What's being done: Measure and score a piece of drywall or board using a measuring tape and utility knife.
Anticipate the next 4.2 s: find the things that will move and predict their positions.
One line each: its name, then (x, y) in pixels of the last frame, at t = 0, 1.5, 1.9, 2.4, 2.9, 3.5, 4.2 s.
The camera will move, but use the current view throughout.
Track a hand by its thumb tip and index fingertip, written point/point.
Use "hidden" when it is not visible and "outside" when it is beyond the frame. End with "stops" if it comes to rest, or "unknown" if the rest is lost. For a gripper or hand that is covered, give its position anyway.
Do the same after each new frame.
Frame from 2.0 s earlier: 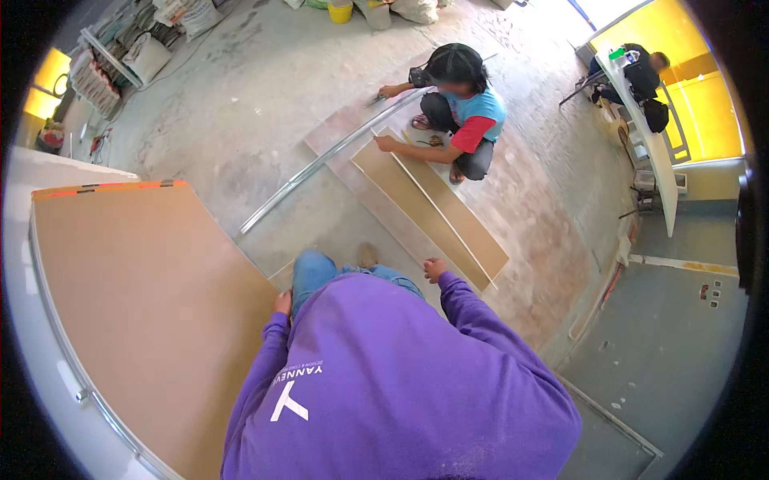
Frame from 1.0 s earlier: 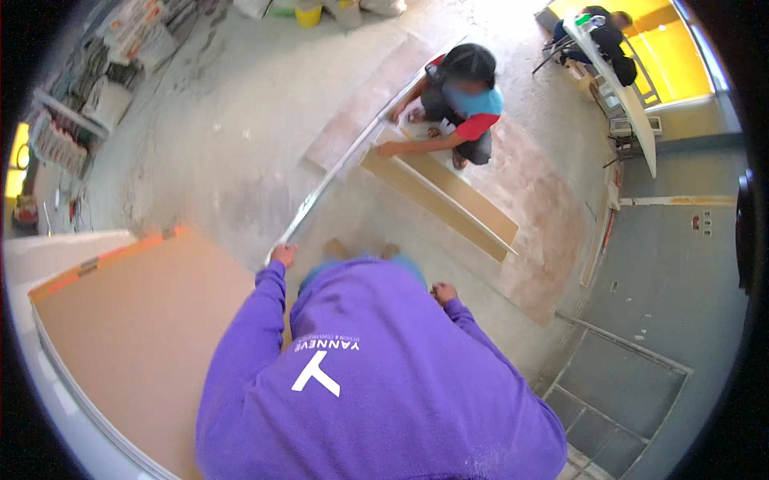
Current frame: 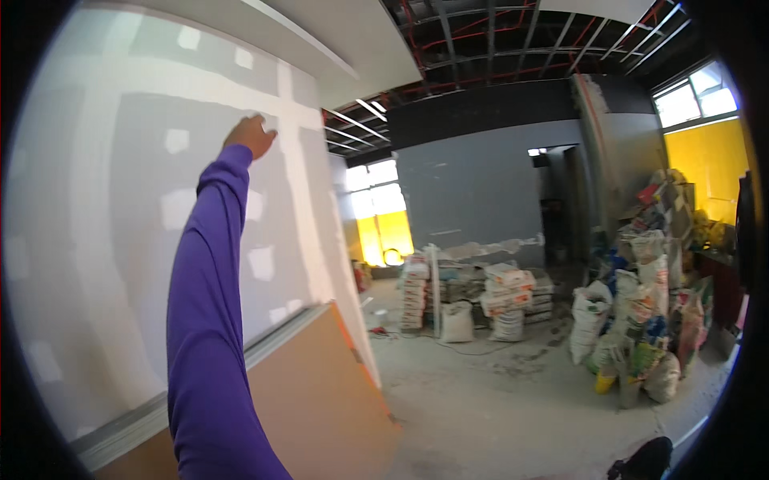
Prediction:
left hand: (272, 132)/(259, 119) (425, 478)/(427, 475) outside outside outside outside outside

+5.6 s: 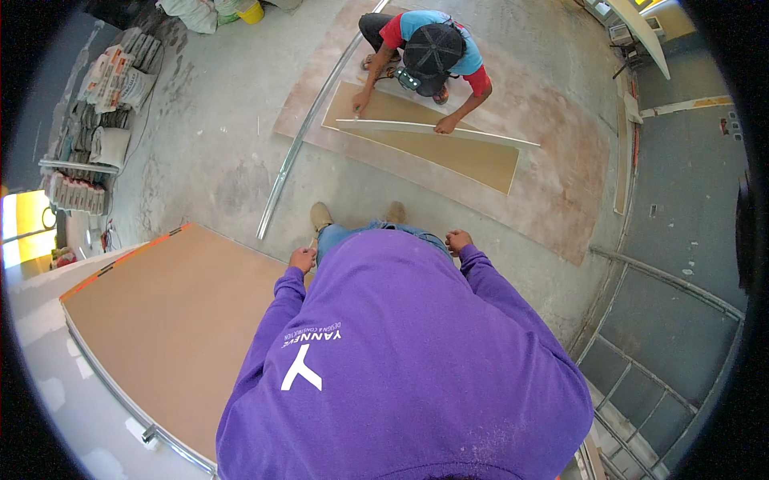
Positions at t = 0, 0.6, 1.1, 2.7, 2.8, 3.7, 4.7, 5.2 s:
left hand: (316, 249)/(314, 253) (319, 242)/(318, 246) (322, 240)/(320, 245) (325, 235)/(321, 238) stops

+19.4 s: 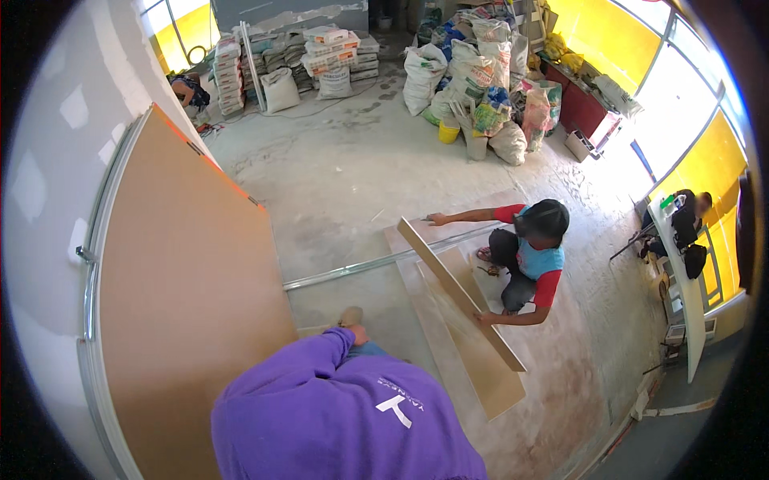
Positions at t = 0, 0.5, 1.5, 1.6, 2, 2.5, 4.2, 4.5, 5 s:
left hand: (370, 340)/(362, 338) (366, 337)/(360, 334) (434, 280)/(439, 279) (433, 274)/(438, 273) (425, 251)/(431, 250) (408, 234)/(422, 233) (232, 316)/(250, 333) (232, 330)/(244, 348) (246, 334)/(251, 352)
right hand: (438, 407)/(436, 408) (436, 412)/(433, 412) (423, 437)/(421, 436) (423, 435)/(418, 435) (442, 416)/(440, 415) (440, 421)/(441, 423) (449, 412)/(446, 412) (439, 456)/(439, 454) (435, 468)/(437, 467)

